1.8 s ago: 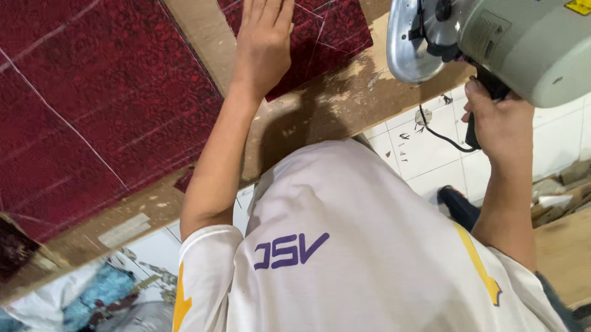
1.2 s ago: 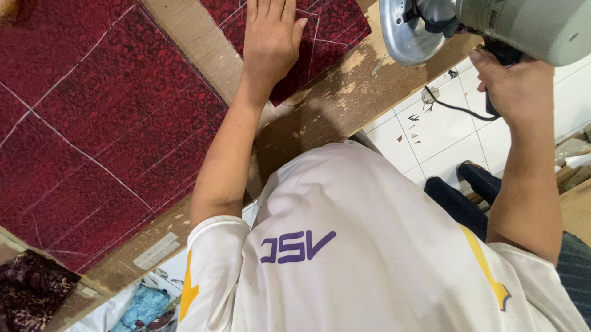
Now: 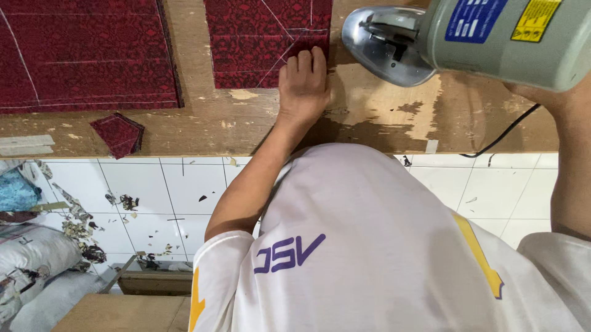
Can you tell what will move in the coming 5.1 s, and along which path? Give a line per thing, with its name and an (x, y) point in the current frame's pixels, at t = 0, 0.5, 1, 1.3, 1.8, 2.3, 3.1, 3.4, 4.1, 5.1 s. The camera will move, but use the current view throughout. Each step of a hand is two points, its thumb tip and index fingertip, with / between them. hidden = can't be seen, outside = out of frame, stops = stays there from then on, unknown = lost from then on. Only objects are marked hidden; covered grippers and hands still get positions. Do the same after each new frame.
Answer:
grey electric fabric cutting machine: (471, 41) (456, 26) (451, 15) (437, 11) (434, 6) (434, 3) outside outside outside outside
left hand: (325, 73)/(314, 48) (312, 61)/(310, 44) (314, 64)/(309, 42) (313, 66)/(313, 35) (317, 62)/(317, 35) (322, 63)/(319, 31) (322, 62)/(320, 28) (322, 63)/(320, 34) (320, 56)/(318, 31) (310, 45)/(308, 47)
right hand: (475, 61)/(477, 32) (469, 44)/(470, 6) (462, 34)/outside (456, 31)/outside (452, 23)/outside (447, 21)/outside (434, 20)/outside (423, 20)/outside (388, 24)/outside (397, 7)/outside

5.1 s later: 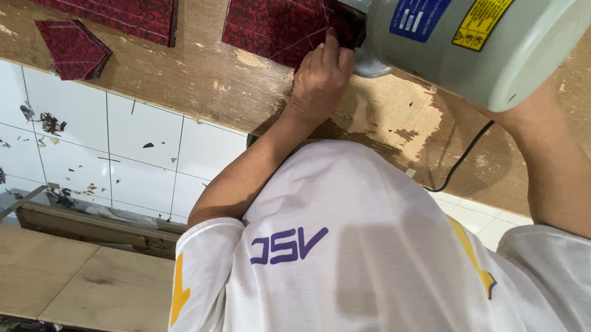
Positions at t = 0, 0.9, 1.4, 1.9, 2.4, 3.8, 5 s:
grey electric fabric cutting machine: (439, 41) (437, 36) (437, 29) (429, 29) (486, 113) (359, 192) (222, 201)
left hand: (338, 54)/(337, 56) (332, 62)/(327, 54) (322, 59)/(317, 45) (315, 60)/(309, 52) (334, 62)/(325, 50) (270, 60)/(292, 30) (230, 72)/(238, 75)
right hand: (442, 66)/(457, 21) (435, 56)/(445, 24) (432, 49)/(440, 23) (433, 45)/(438, 28) (478, 139)/(483, 133) (322, 209)/(327, 207) (174, 207)/(185, 204)

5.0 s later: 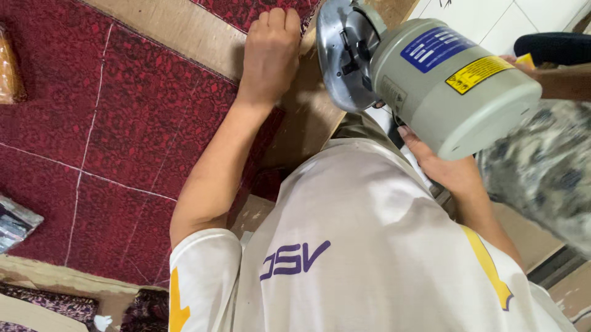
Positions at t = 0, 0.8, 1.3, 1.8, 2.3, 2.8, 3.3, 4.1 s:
grey electric fabric cutting machine: (420, 81) (415, 98) (408, 101) (403, 101) (400, 88) (401, 78) (396, 69) (392, 65)
left hand: (287, 36)/(291, 24) (291, 45)/(294, 32) (289, 49)/(298, 13) (282, 60)/(300, 19) (269, 39)/(281, 27) (266, 32)/(275, 14) (291, 13)/outside (301, 21)/outside
right hand: (404, 133)/(406, 124) (405, 141)/(404, 131) (399, 145)/(398, 137) (398, 151)/(399, 141) (399, 139)/(398, 126) (391, 134)/(389, 122) (379, 130)/(380, 121) (374, 124)/(375, 119)

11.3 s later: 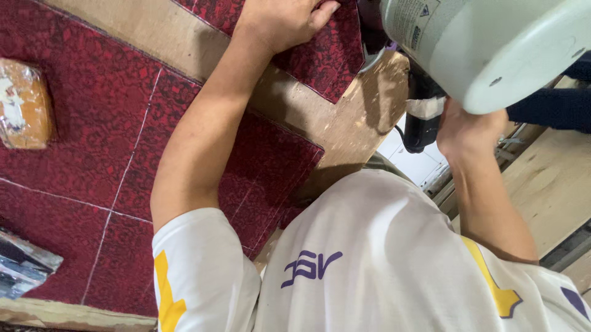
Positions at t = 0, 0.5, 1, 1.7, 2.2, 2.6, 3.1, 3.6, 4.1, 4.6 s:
grey electric fabric cutting machine: (452, 46) (455, 32) (455, 32) (455, 32) (455, 28) (451, 18) outside outside outside outside
right hand: (426, 100)/(428, 84) (389, 62)/(385, 46) (385, 68)/(373, 38) (393, 65)/(385, 43) (401, 94)/(411, 79) (399, 86)/(404, 88) outside outside outside outside

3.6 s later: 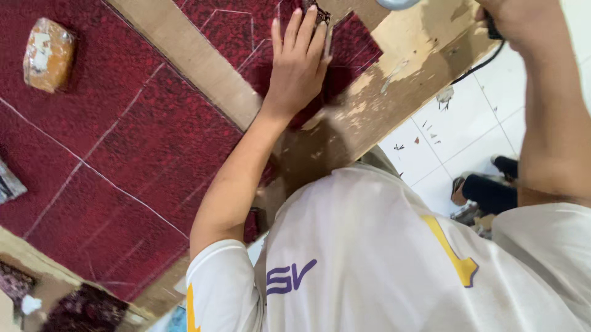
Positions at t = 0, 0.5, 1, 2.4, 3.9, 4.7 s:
grey electric fabric cutting machine: (489, 14) outside outside outside outside (528, 7)
small angular stack of red patterned fabric: (351, 48) (355, 51) (346, 57) (375, 44) (385, 24) (405, 14)
left hand: (330, 57)/(323, 22) (332, 38)/(347, 21) (331, 39)/(339, 31) (336, 50)/(341, 54) (344, 39)/(339, 49) (365, 37)/(355, 41)
right hand: outside/(479, 10) outside outside (376, 30)/(362, 12) outside (554, 43)/(548, 18)

